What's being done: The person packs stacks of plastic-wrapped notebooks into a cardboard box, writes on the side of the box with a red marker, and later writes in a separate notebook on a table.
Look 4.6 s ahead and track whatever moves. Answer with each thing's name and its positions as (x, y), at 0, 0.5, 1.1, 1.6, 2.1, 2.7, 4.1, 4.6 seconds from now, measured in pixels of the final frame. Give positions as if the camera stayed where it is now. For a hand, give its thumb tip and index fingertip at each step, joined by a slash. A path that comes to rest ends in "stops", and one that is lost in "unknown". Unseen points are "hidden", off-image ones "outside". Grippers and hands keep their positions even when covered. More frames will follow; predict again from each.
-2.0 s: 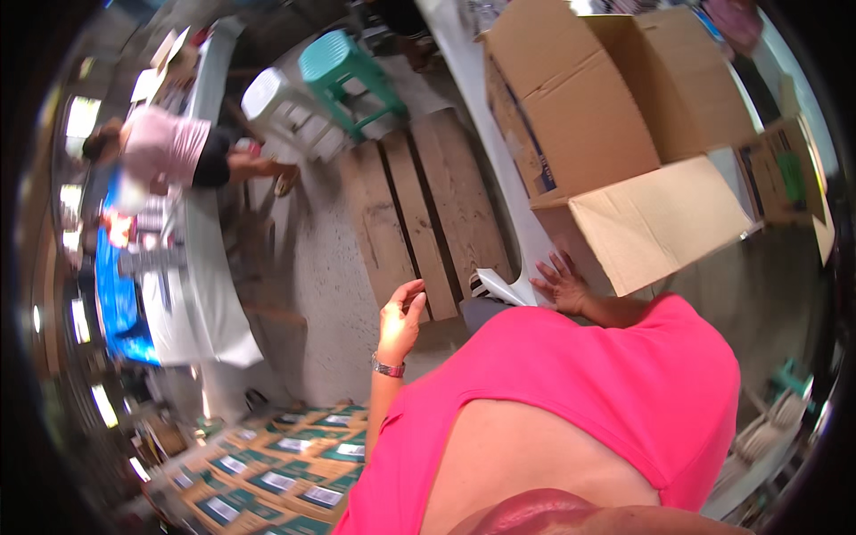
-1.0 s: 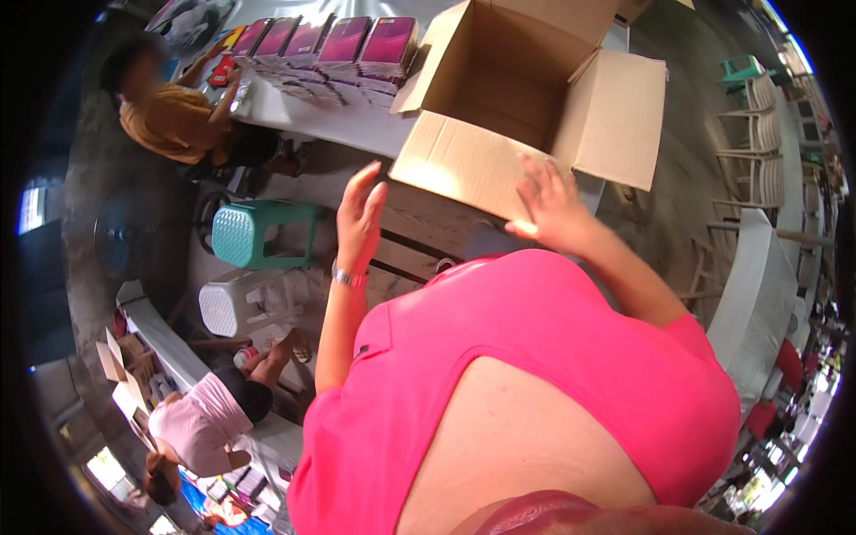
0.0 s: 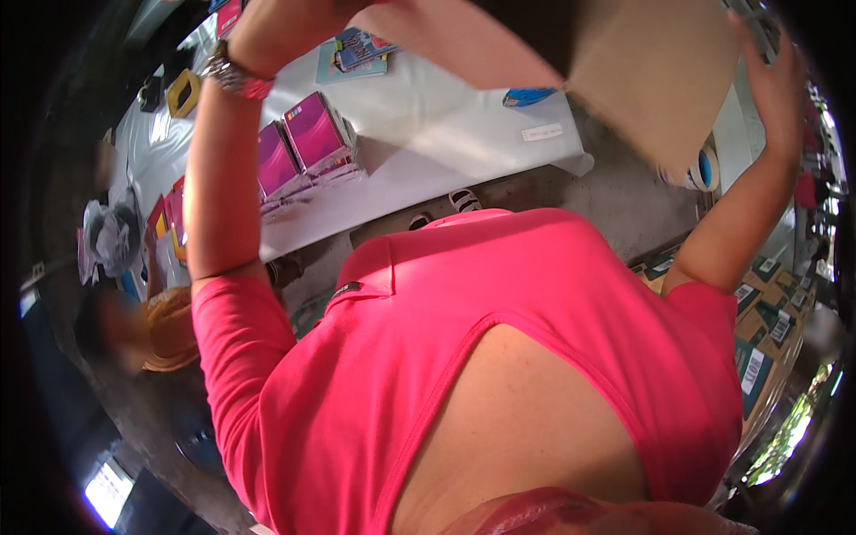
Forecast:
open cardboard box: (575, 40) (491, 100) (456, 76) stops
wrapped purple notebook pack: (316, 131) (316, 131) (316, 131) (330, 132) (329, 145) (303, 118) (338, 82) (343, 101)
wrapped purple notebook pack: hidden hidden (329, 163) (343, 165) (346, 133) (354, 75) (360, 35) (455, 74)
wrapped purple notebook pack: hidden hidden (334, 171) (346, 173) (357, 130) (391, 36) hidden (396, 85)
left hand: (386, 0)/outside (392, 85)/(407, 59) (290, 149)/(300, 163) (315, 157)/(334, 152) (316, 178)/(319, 169) (281, 133)/(323, 78) (306, 111)/(338, 67) (312, 123)/(327, 107)

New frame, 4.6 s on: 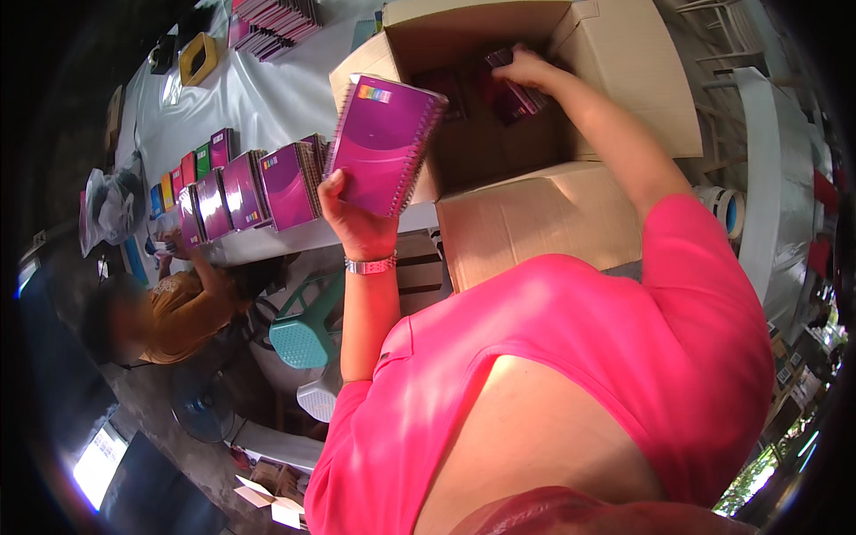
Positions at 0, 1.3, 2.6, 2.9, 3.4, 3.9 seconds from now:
wrapped purple notebook pack: (383, 144) (531, 76) hidden (535, 78) stops
wrapped purple notebook pack: (514, 88) (491, 83) stops
wrapped purple notebook pack: (289, 186) (289, 186) (209, 201) (312, 155) (313, 205) (400, 158)
wrapped purple notebook pack: (330, 182) (330, 182) (281, 109) (381, 66) (370, 125) (501, 116)
wrapped purple notebook pack: (349, 172) (349, 172) (304, 64) (442, 40) (467, 146) hidden
left hand: (340, 166)/(359, 142) (433, 150)/(411, 99) (242, 251)/(228, 192) (263, 180)/(291, 118) (333, 194)/(359, 154) (342, 186)/(369, 134)
right hand: (500, 76)/(516, 52) (545, 93)/(549, 77) (232, 45)/(213, 43) outside (475, 144)/(473, 133) (471, 72)/(448, 53)

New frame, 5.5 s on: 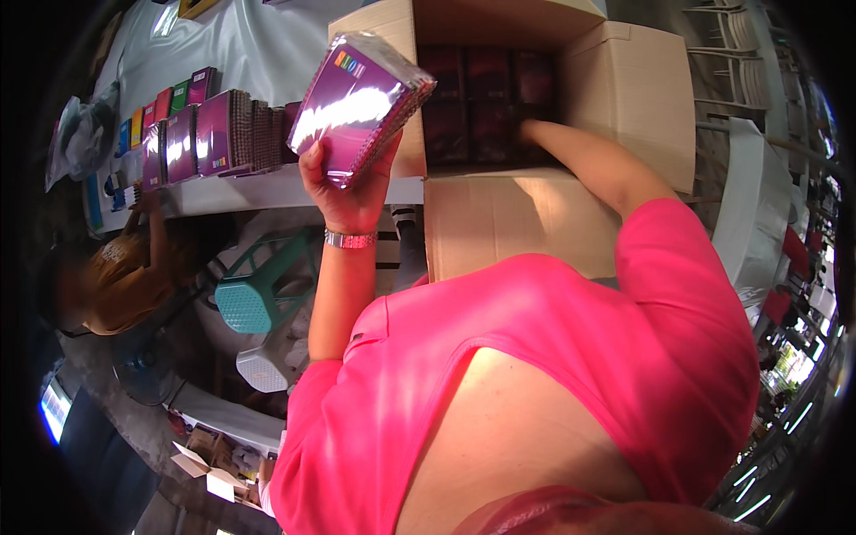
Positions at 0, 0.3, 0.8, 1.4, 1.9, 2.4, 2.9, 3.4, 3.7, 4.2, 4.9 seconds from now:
wrapped purple notebook pack: (358, 110) (471, 47) (535, 131) hidden hidden hidden (532, 134) stops
wrapped purple notebook pack: (316, 139) (316, 139) (316, 139) (333, 130) (311, 241) (302, 243) (289, 142) (513, 55) (480, 67) (485, 68) (490, 69)
wrapped purple notebook pack: hidden hidden hidden hidden (320, 208) (312, 127) (456, 72) (441, 70) stops
wrapped purple notebook pack: hidden (299, 133) (299, 133) (299, 133) (299, 133) (299, 133) (299, 133) (299, 133) (299, 133) (318, 128) (303, 177)
left hand: (312, 140)/(338, 102) (458, 103)/(469, 88) (307, 178)/(317, 172) (351, 126)/(350, 149) (320, 239)/(330, 226) (278, 197)/(305, 161) (272, 151)/(317, 105) (309, 138)/(328, 127) (284, 165)/(305, 163) (311, 139)/(317, 140) (293, 199)/(310, 180)
right hand: (498, 123)/(506, 119) (528, 13)/outside (543, 150)/(546, 125) (341, 93)/(346, 76) (330, 236)/(335, 192) (350, 51)/(343, 6) (460, 67)/(462, 65) (512, 50)/(554, 12) (482, 60)/(493, 55) (301, 122)/(326, 106) (281, 181)/(298, 134)

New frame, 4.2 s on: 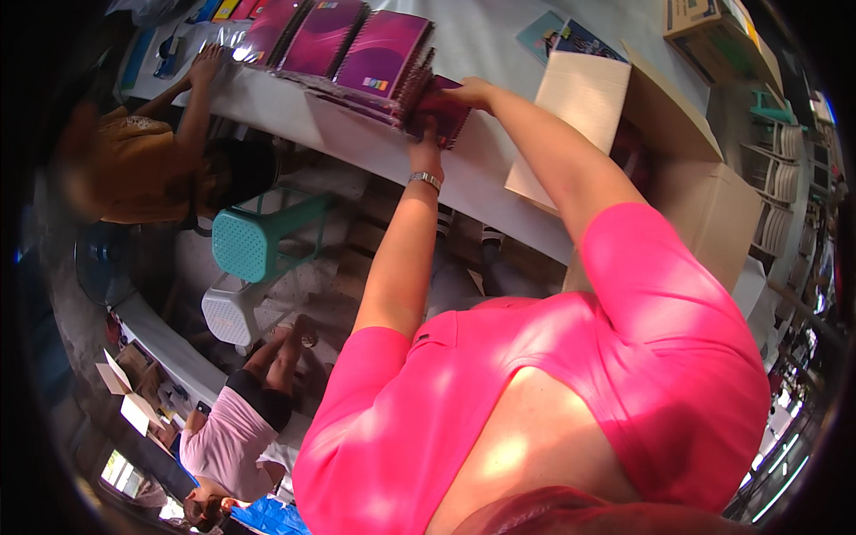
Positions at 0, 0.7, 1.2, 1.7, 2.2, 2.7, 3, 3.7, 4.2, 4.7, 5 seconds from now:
wrapped purple notebook pack: (440, 110) (418, 151) (373, 196) (537, 165) (630, 161) (596, 180) (600, 194) hidden hidden (592, 194) (592, 194)
wrapped purple notebook pack: hidden (435, 126) (385, 155) (678, 155) (645, 170) (646, 169) (646, 169) (646, 169) (646, 169) (646, 169) hidden
wrapped purple notebook pack: (383, 53) (383, 53) (383, 53) (383, 53) (383, 53) (383, 53) (383, 53) (409, 65) (388, 60) (564, 141) (619, 153)
wrapped purple notebook pack: (410, 78) (410, 78) (410, 78) (410, 78) (410, 78) (410, 78) (410, 78) (415, 110) (482, 77) (595, 154) (646, 171)
wrapped purple notebook pack: (416, 94) (416, 94) (416, 94) (416, 94) (416, 94) (416, 94) (416, 94) (416, 125) (631, 127) (599, 201) (607, 206)
left hand: (430, 117)/(426, 119) (393, 166)/(410, 156) (353, 227)/(377, 200) (457, 153)/(516, 145) (574, 140)/(589, 131) (434, 124)/(433, 112) (329, 107)/(338, 103) (380, 50)/(388, 50) (496, 120)/(456, 33) (497, 131)/(557, 107) (569, 127)/(600, 118)
right hand: (435, 96)/(454, 93) (408, 144)/(440, 107) (377, 227)/(389, 162) (679, 157)/(695, 127) (641, 160)/(632, 154) (594, 182)/(608, 163) (593, 151)/(595, 153) (457, 38)/(405, 73) (609, 120)/(644, 23) (603, 206)/(601, 201) (687, 169)/(658, 132)

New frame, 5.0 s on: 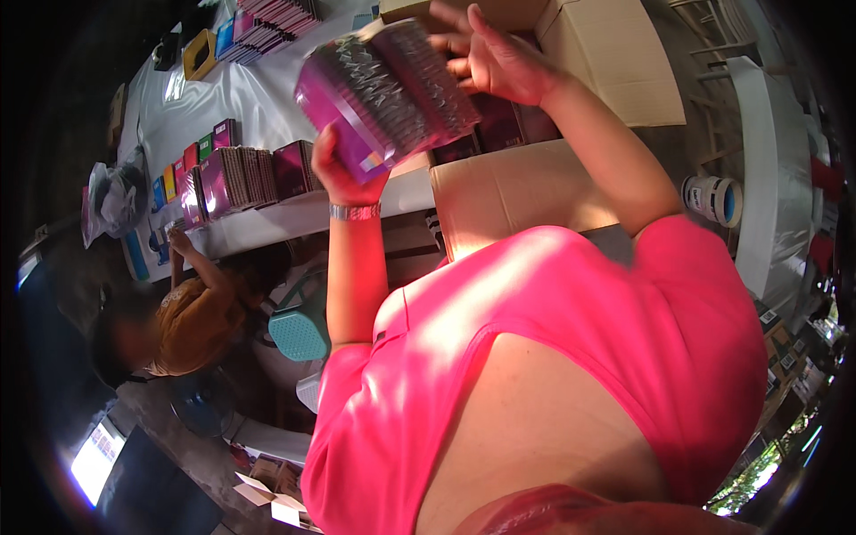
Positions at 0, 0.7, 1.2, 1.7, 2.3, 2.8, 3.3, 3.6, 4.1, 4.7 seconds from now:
wrapped purple notebook pack: (354, 110) (446, 38) (433, 64) hidden hidden (430, 63) stops
wrapped purple notebook pack: (428, 80) (536, 103) (542, 109) stops
wrapped purple notebook pack: (293, 169) (293, 169) (293, 169) (314, 150) (243, 127) (347, 68) (526, 29) (517, 47) (527, 45) (527, 45)
wrapped purple notebook pack: hidden (311, 167) (311, 167) (332, 163) (272, 73) (487, 55) (480, 53) stops
wrapped purple notebook pack: (215, 183) (215, 183) (215, 183) (215, 183) (215, 183) (215, 183) (215, 183) (215, 183) (215, 183) (238, 180)
wrapped purple notebook pack: (249, 177) (249, 177) (249, 177) (249, 177) (249, 177) (249, 177) (249, 177) (249, 177) (249, 177) (268, 181)
wrapped purple notebook pack: (266, 175) (266, 175) (266, 175) (266, 175) (266, 175) (266, 175) (266, 175) (266, 175) (266, 175) (281, 184)
left hand: (321, 129)/(352, 92) (441, 35)/(403, 21) (287, 204)/(288, 203) (318, 176)/(317, 184) (238, 150)/(250, 123) (320, 85)/(338, 66) (314, 105)/(311, 87) (233, 231)/(241, 222) (232, 226)/(240, 202) (234, 189)/(241, 177)
right hand: (458, 40)/(441, 33) (510, 60)/(504, 62) (429, 47)/(436, 39) (308, 152)/(323, 152) (242, 116)/(264, 53) (476, 56)/(496, 47) (522, 26)/(548, 0) (482, 32)/(487, 32) (246, 155)/(266, 152) (243, 156)/(262, 153)

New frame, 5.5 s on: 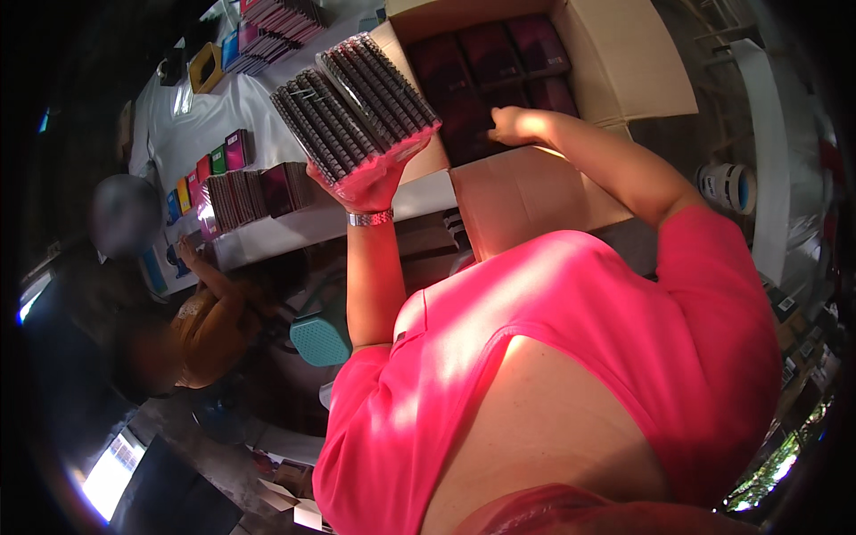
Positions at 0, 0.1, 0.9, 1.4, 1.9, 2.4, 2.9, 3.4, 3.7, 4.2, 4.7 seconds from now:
wrapped purple notebook pack: (325, 131) (338, 116) (429, 93) (543, 74) (551, 107) stops
wrapped purple notebook pack: (381, 94) (402, 80) (513, 114) stops
wrapped purple notebook pack: (277, 190) (277, 190) (277, 190) (277, 190) (277, 190) (301, 168) (261, 186) (343, 103) (432, 58) (471, 43) (507, 46)
wrapped purple notebook pack: (302, 185) (302, 185) (302, 185) (302, 185) (302, 185) (324, 169) (271, 148) (442, 56) (427, 61) (391, 77) (391, 77)
stack of wrapped purple notebooks: (225, 202) (225, 202) (225, 202) (225, 202) (225, 202) (225, 202) (225, 202) (225, 202) (225, 202) (225, 202) (238, 190)
left hand: (302, 155)/(344, 96) (312, 143)/(353, 84) (395, 103)/(424, 76) (311, 144)/(292, 136) (277, 210)/(282, 210) (296, 170)/(310, 166) (269, 205)/(287, 168) (322, 119)/(333, 106) (366, 82)/(368, 64) (203, 258)/(211, 243) (210, 226)/(233, 206)
right hand: (477, 127)/(490, 107) (468, 99)/(470, 82) (537, 116)/(535, 92) (553, 78)/(564, 41) (529, 95)/(543, 84) (295, 155)/(311, 146) (274, 177)/(263, 125) (454, 58)/(475, 37) (437, 50)/outside (392, 59)/(396, 10) (240, 177)/(258, 177)

